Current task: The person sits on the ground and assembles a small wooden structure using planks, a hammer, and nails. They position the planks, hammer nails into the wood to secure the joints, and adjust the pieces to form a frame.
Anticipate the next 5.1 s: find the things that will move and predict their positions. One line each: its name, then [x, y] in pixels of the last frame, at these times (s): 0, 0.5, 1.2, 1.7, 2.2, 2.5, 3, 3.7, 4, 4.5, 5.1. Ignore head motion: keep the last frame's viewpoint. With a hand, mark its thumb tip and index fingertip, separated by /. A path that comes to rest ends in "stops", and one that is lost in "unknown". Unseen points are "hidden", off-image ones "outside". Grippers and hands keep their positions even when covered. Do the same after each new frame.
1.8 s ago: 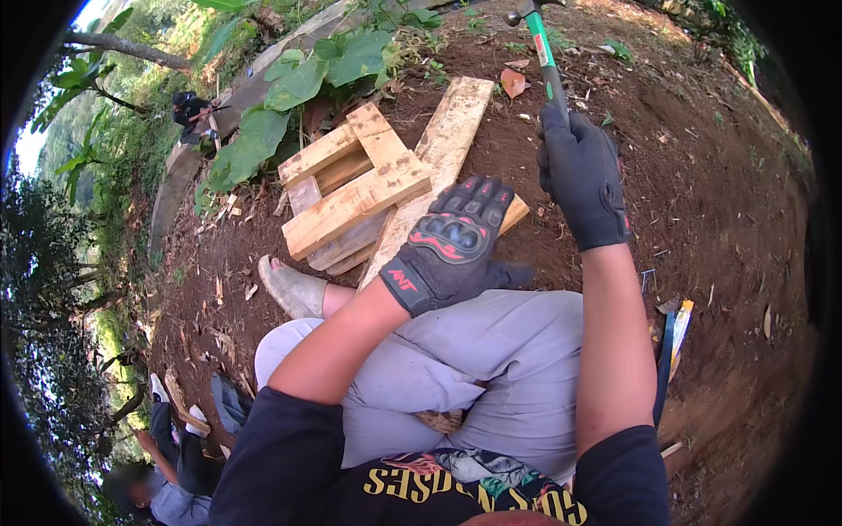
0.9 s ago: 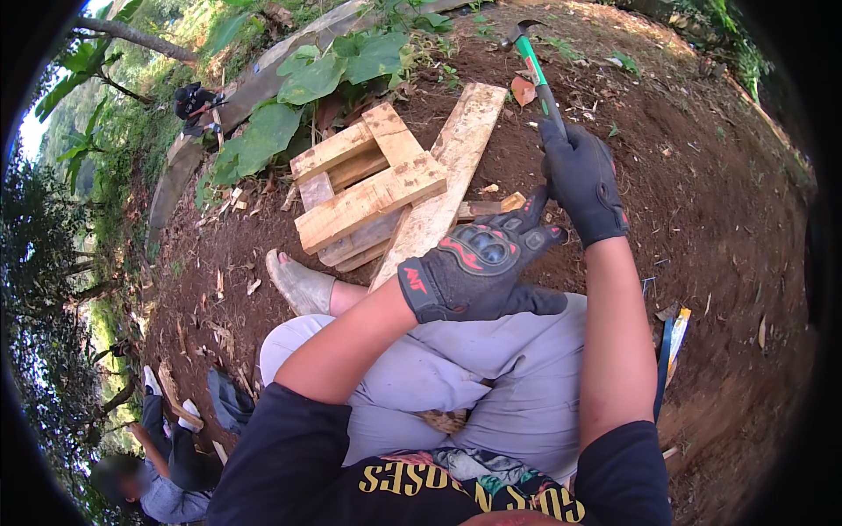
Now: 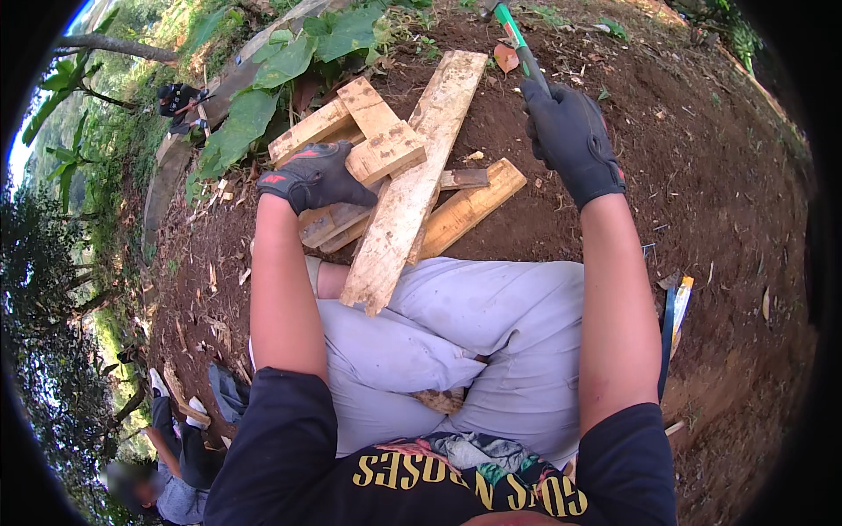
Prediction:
green-handled claw hammer: [524, 53] [663, 237] hidden hidden hidden hidden hidden hidden hidden hidden hidden
square wooden frame: [347, 158] [336, 170] [323, 174] [320, 172] [335, 165] [338, 167] [344, 166] [340, 155] [345, 160] [345, 178] [332, 152]
long pale plank with broken end: [414, 184] [414, 184] [414, 184] [422, 188] [432, 194] [441, 177] [451, 177] [655, 190] [691, 292] [703, 295] [703, 295]
small brown wood strip: [463, 179] [463, 179] [463, 179] [463, 179] [463, 179] [463, 179] [463, 179] [463, 179] [463, 179] [555, 206] [631, 236]
left hand: [375, 204]/[348, 160] [362, 170]/[329, 148] [375, 177]/[351, 160] [374, 205]/[351, 166] [399, 193]/[374, 140] [384, 178]/[377, 142] [402, 177]/[381, 144] [362, 148]/[328, 118] [378, 155]/[337, 120] [390, 190]/[355, 134] [375, 115]/[350, 117]
right hand: [523, 84]/[532, 114] [667, 289]/[674, 295] [468, 160]/[487, 180] [422, 185]/[423, 190] [428, 193]/[430, 198] [439, 189]/[453, 188] [442, 179]/[459, 191] [668, 222]/[664, 224] [688, 356]/[711, 347] [467, 164]/[465, 151] [639, 268]/[647, 258]

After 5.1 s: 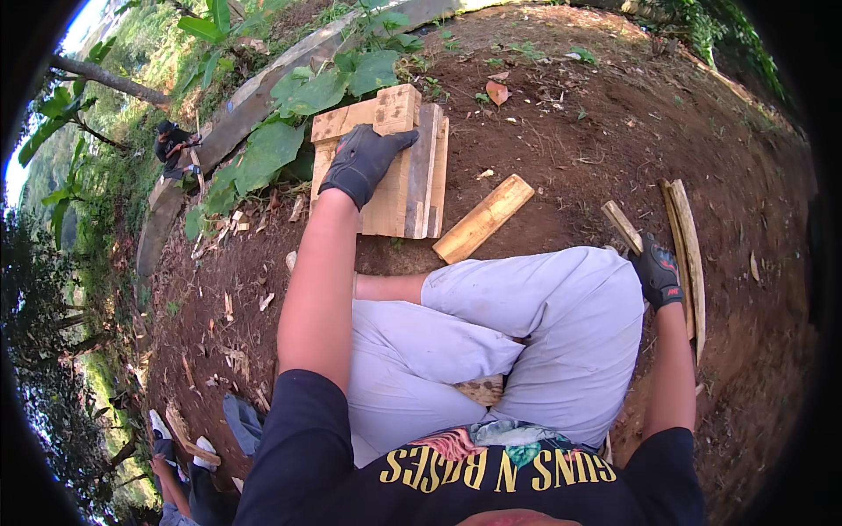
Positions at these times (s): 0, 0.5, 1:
square wooden frame: [382, 164] [393, 179] [387, 191]
left hand: [417, 134]/[386, 140] [421, 137]/[388, 149] [395, 182]/[355, 177]
right hand: [634, 252]/[639, 244] [632, 300]/[639, 292] unknown

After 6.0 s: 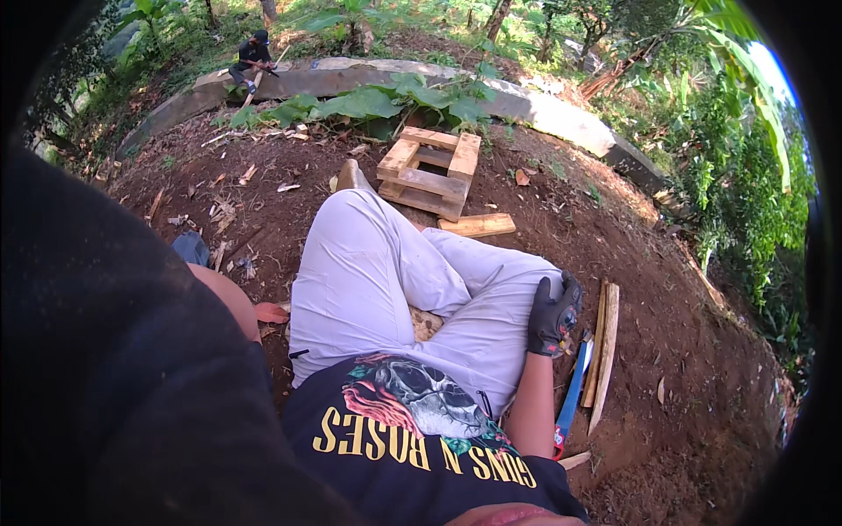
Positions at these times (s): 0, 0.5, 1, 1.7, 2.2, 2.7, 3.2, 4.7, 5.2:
square wooden frame: [429, 171] [429, 171] [429, 171] [442, 164] [429, 168] [433, 165] [434, 171] [442, 172] [446, 177]
short yellowish plank: [476, 226] [476, 226] [476, 226] [476, 226] [476, 226] [476, 226] [476, 226] [531, 212] [548, 220]
right hand: [549, 280]/[567, 275] [549, 282]/[568, 275] [545, 281]/[563, 274] [546, 282]/[563, 276] [544, 281]/[559, 274] [542, 279]/[559, 272] [542, 276]/[558, 271] [542, 243]/[542, 228] [526, 260]/[549, 240]

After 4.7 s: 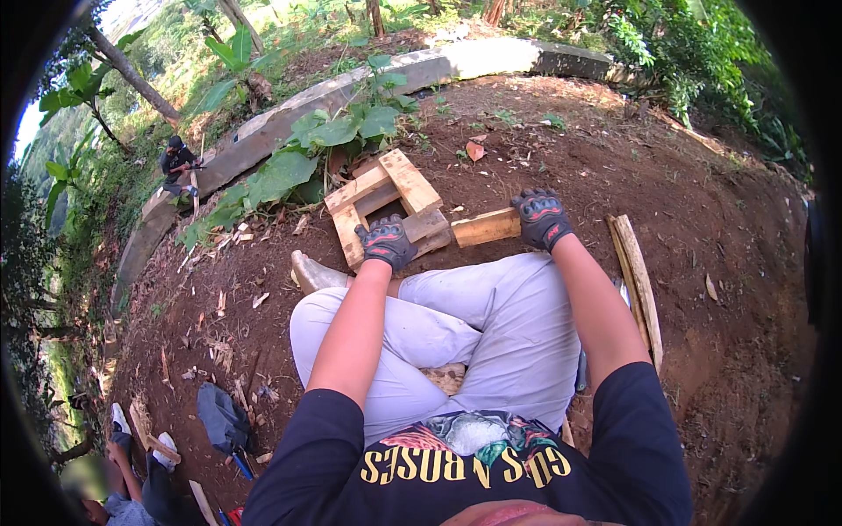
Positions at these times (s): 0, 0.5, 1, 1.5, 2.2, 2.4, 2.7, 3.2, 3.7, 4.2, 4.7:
short yellowish plank: [492, 226] [489, 260] [403, 318] [414, 320] [419, 312] [419, 315] [417, 310] [419, 336] [411, 337] [430, 336] [405, 346]
left hand: [414, 245]/[395, 220] [466, 252]/[442, 224] [365, 288]/[381, 270] [367, 281]/[386, 260] [356, 268]/[398, 274] [350, 270]/[394, 277] [359, 279]/[389, 258] [408, 328]/[408, 309] [400, 329]/[398, 312] [417, 327]/[418, 309] [392, 339]/[389, 320]
right hand: [525, 223]/[517, 206] [512, 284]/[527, 251] [455, 358]/[453, 333] [457, 373]/[466, 360] [442, 384]/[467, 371] [445, 382]/[471, 368] [444, 373]/[462, 360] [597, 262]/[597, 255] [573, 270]/[572, 263] [592, 262]/[593, 261] [575, 270]/[577, 268]

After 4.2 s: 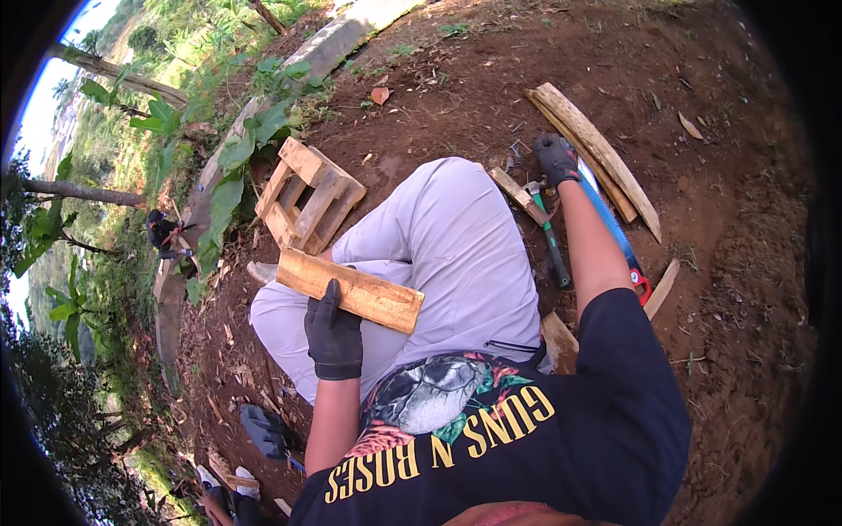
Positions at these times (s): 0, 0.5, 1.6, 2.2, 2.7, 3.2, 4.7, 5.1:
short yellowish plank: [350, 291] [340, 307] [346, 276] [349, 280] [345, 291] [330, 301] [344, 306] [339, 307]
left hand: [328, 288]/[333, 270] [319, 306]/[320, 289] [317, 266]/[333, 266] [315, 269]/[341, 263] [309, 277]/[344, 267] [286, 288]/[330, 279] [304, 286]/[341, 277] [296, 285]/[341, 283]
right hand: [534, 146]/[537, 144] [519, 161]/[522, 158] [404, 291]/[392, 284] [392, 316]/[385, 311] [391, 324]/[377, 319] [383, 336]/[382, 331] [374, 320]/[378, 316] [377, 338]/[367, 327]

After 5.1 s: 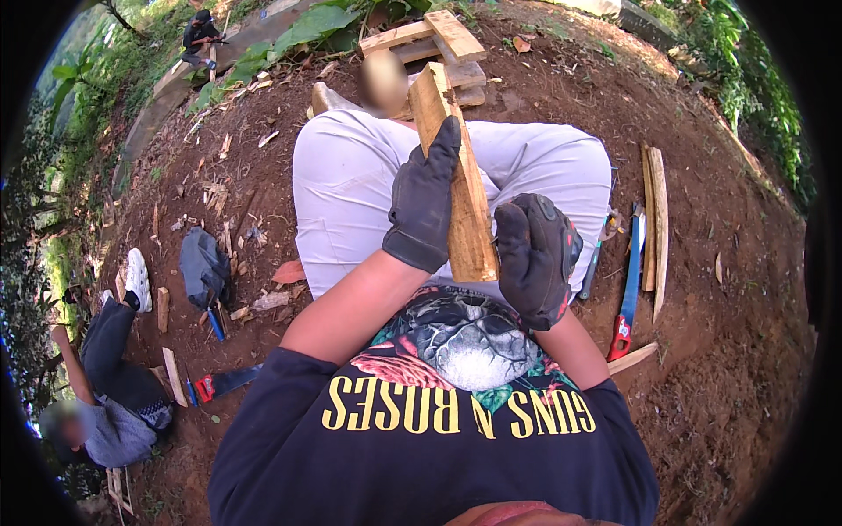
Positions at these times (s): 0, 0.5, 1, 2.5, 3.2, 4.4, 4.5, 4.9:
short yellowish plank: [458, 174] [459, 178] [451, 164] [432, 164] [466, 211] [472, 236] [469, 236] [474, 210]
small metal nail: hidden hidden hidden hidden hidden [518, 149] [512, 145] [568, 140]
left hand: [440, 120]/[469, 155] [442, 130]/[468, 162] [443, 124]/[448, 152] [394, 110]/[456, 145] [470, 165]/[500, 200] [470, 175]/[494, 231] [469, 177]/[494, 231] [467, 148]/[497, 207]
right hand: [503, 229]/[497, 211] [496, 231]/[490, 219] [498, 226]/[494, 212] [462, 217]/[457, 207] [535, 114]/[527, 131] [541, 135]/[534, 130] [533, 127]/[525, 129] [593, 117]/[572, 135]

